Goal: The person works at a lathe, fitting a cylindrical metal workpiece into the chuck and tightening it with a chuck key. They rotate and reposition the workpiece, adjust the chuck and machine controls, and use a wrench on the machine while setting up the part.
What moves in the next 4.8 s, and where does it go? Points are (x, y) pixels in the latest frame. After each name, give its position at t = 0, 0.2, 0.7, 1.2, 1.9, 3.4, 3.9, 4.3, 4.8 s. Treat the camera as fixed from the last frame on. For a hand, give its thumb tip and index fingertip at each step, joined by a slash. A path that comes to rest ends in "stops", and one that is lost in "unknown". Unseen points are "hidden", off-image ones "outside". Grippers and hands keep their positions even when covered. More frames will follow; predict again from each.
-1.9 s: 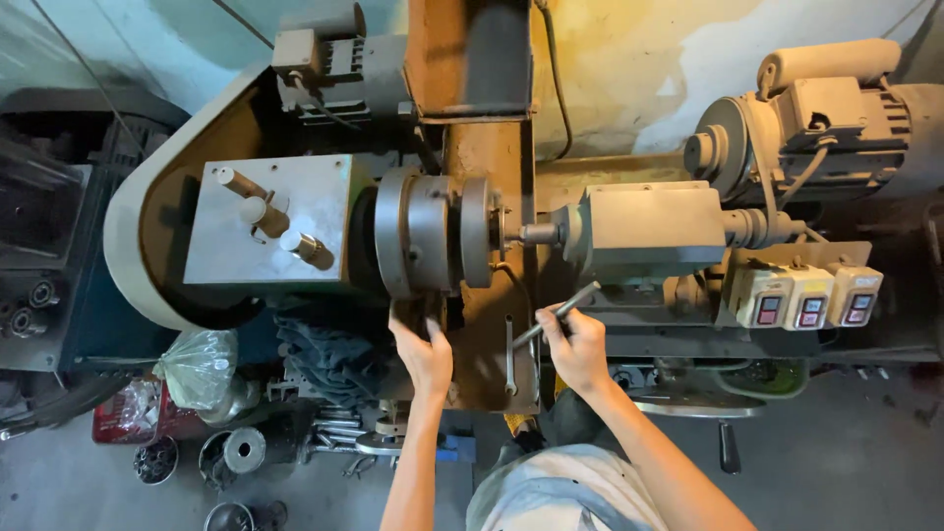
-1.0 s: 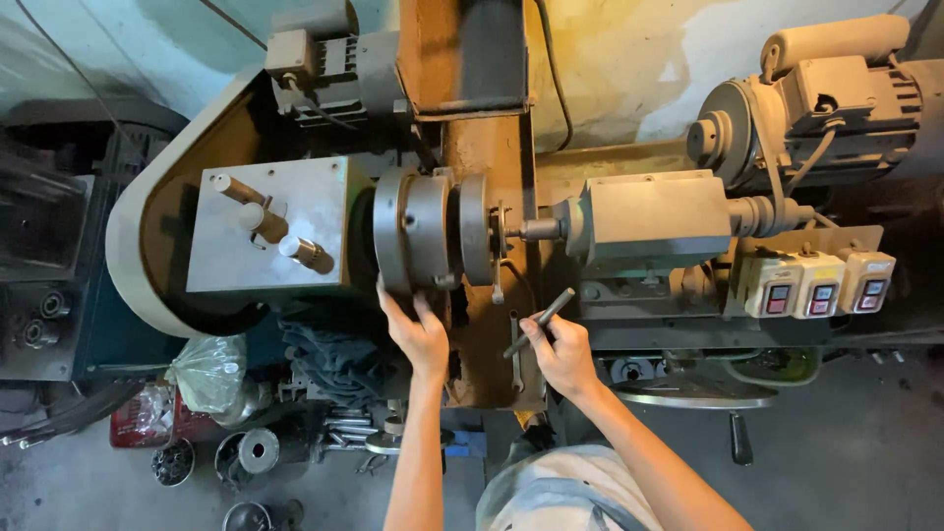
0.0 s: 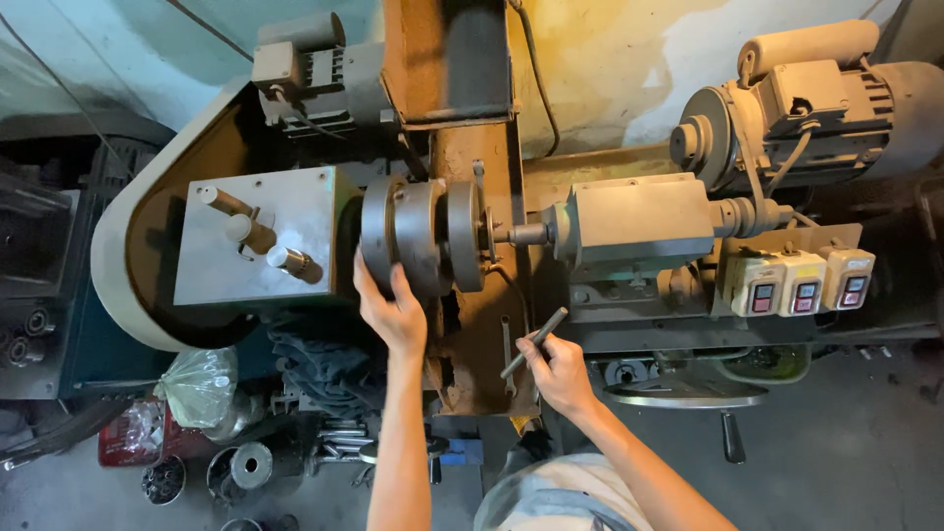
metal rod: (534, 344) (547, 331) (495, 121) (472, 135) (549, 204) (518, 362) (528, 365) (630, 239) (487, 116)
left hand: (397, 263)/(361, 247) (421, 320)/(386, 306) (391, 181)/(376, 195) (390, 170)/(373, 188) (381, 178)/(359, 179) (418, 314)/(383, 304) (383, 210)/(355, 200) (398, 295)/(348, 288) (396, 162)/(378, 177)
right hand: (522, 340)/(527, 361) (533, 332)/(534, 346) (477, 128)/(497, 156) (459, 144)/(475, 166) (528, 205)/(534, 233) (505, 364)/(524, 385) (515, 364)/(525, 388) (606, 225)/(586, 256) (476, 122)/(487, 145)

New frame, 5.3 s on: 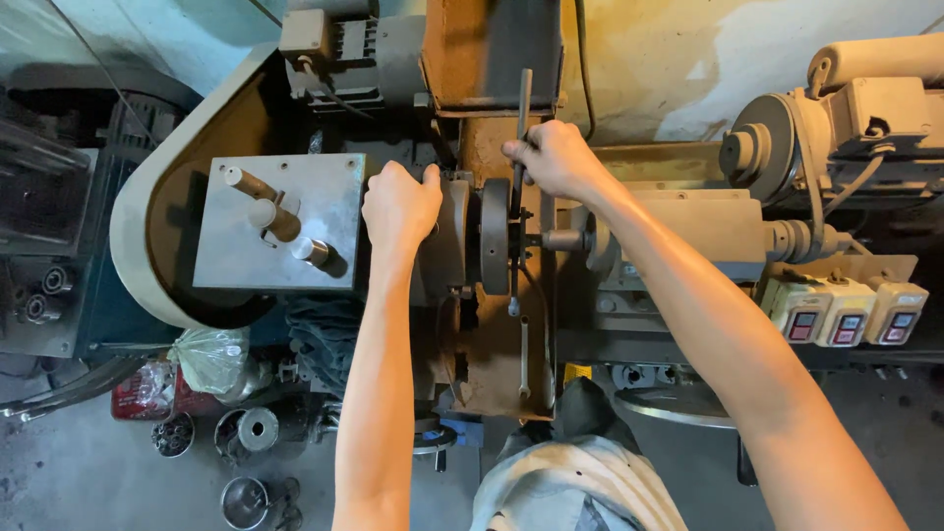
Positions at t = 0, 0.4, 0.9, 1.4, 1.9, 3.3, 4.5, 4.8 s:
round metal lathe chuck: (438, 239) (435, 239) (441, 272) (445, 258) (438, 261) (442, 263) (444, 278) (432, 254)
metal rod: (521, 143) (609, 293) (554, 391) (555, 390) (560, 390) (526, 173) (571, 375) (571, 362)
left hand: (426, 168)/(410, 189) (417, 213)/(388, 201) (413, 243)/(376, 227) (432, 320)/(398, 299) (438, 179)/(409, 172) (431, 197)/(413, 215) (419, 265)/(382, 246) (419, 208)/(390, 201)
right hand: (510, 148)/(528, 173) (585, 278)/(580, 314) (537, 392)/(531, 392) (543, 394)/(537, 392) (546, 392)/(540, 384) (515, 175)/(528, 201) (559, 375)/(557, 391) (559, 361)/(556, 376)

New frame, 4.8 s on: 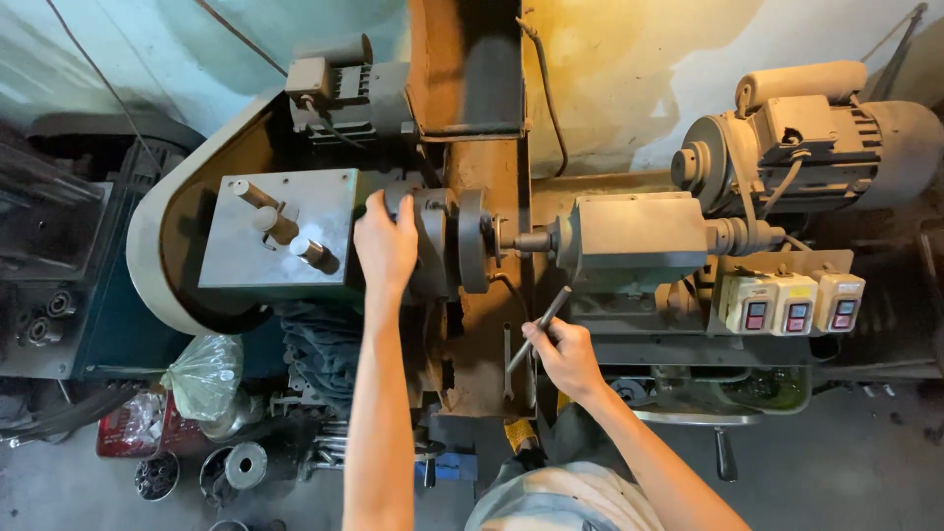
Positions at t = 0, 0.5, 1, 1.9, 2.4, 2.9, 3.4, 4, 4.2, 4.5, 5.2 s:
round metal lathe chuck: (420, 242) (429, 244) (421, 245) (433, 251) (429, 260) (440, 261) (439, 260) (436, 251) (436, 255) (436, 267) (435, 269)
metal rod: (538, 329) (539, 329) (546, 335) (541, 354) (560, 347) (530, 156) (533, 152) (524, 348) (521, 370) (523, 372) (531, 378)
left hand: (409, 203)/(386, 200) (424, 311)/(390, 297) (412, 199)/(389, 199) (424, 206)/(394, 199) (419, 269)/(380, 249) (429, 206)/(408, 220) (429, 205)/(411, 220) (428, 302)/(402, 282) (433, 334)/(405, 321) (429, 210)/(403, 205) (426, 327)/(395, 317)
right hand: (528, 328)/(527, 343) (528, 327)/(528, 341) (537, 332)/(535, 348) (532, 356)/(534, 372) (553, 349)/(546, 345) (523, 148)/(514, 157) (529, 137)/(522, 155) (517, 346)/(507, 350) (510, 371)/(504, 373) (512, 374)/(508, 379) (520, 377)/(521, 394)

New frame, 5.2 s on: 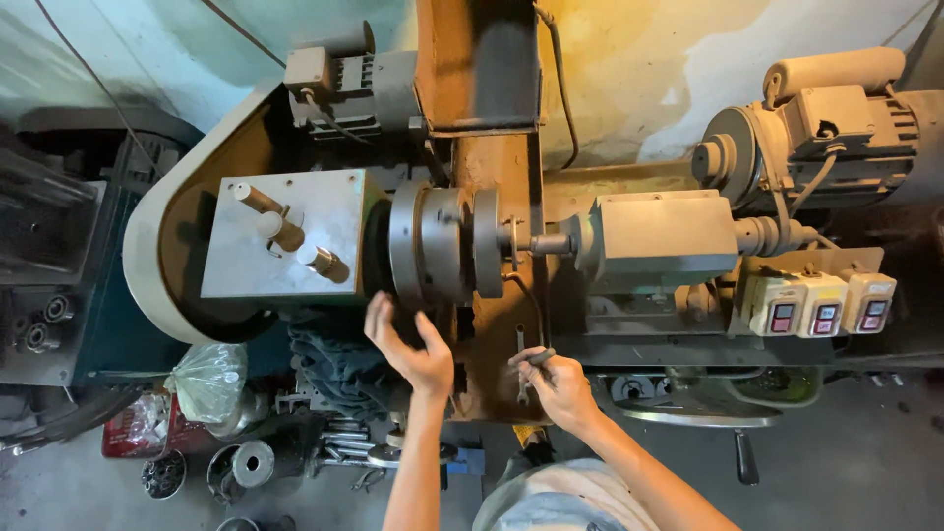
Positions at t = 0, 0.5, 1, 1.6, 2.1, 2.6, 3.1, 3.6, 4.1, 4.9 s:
round metal lathe chuck: (434, 245) (428, 233) (430, 224) (423, 210) (412, 234) (416, 230) (425, 215) (430, 209) (418, 223) (426, 237)
metal rod: (531, 363) (579, 326) (505, 130) (577, 100) (533, 356) (543, 351) (542, 331) (537, 363) (526, 352) hidden
small steel wrench: (521, 366) (521, 366) (521, 366) (521, 366) (521, 366) (521, 366) (521, 366) (521, 366) (521, 366) (514, 339)
left hand: (422, 306)/(389, 295) (409, 204)/(385, 193) (415, 164)/(398, 179) (410, 158)/(388, 160) (407, 315)/(372, 301) (400, 195)/(377, 188) (410, 219)/(372, 196) (418, 247)/(386, 227) (413, 166)/(384, 158) (408, 187)/(382, 182)
right hand: (520, 362)/(519, 379) (568, 324)/(559, 328) (493, 120)/(504, 143) (552, 103)/(557, 123) (530, 346)/(526, 356) (537, 344)/(533, 353) (538, 330)/(528, 331) (526, 347)/(517, 345) (523, 355)/(507, 354) (496, 334)/(505, 321)

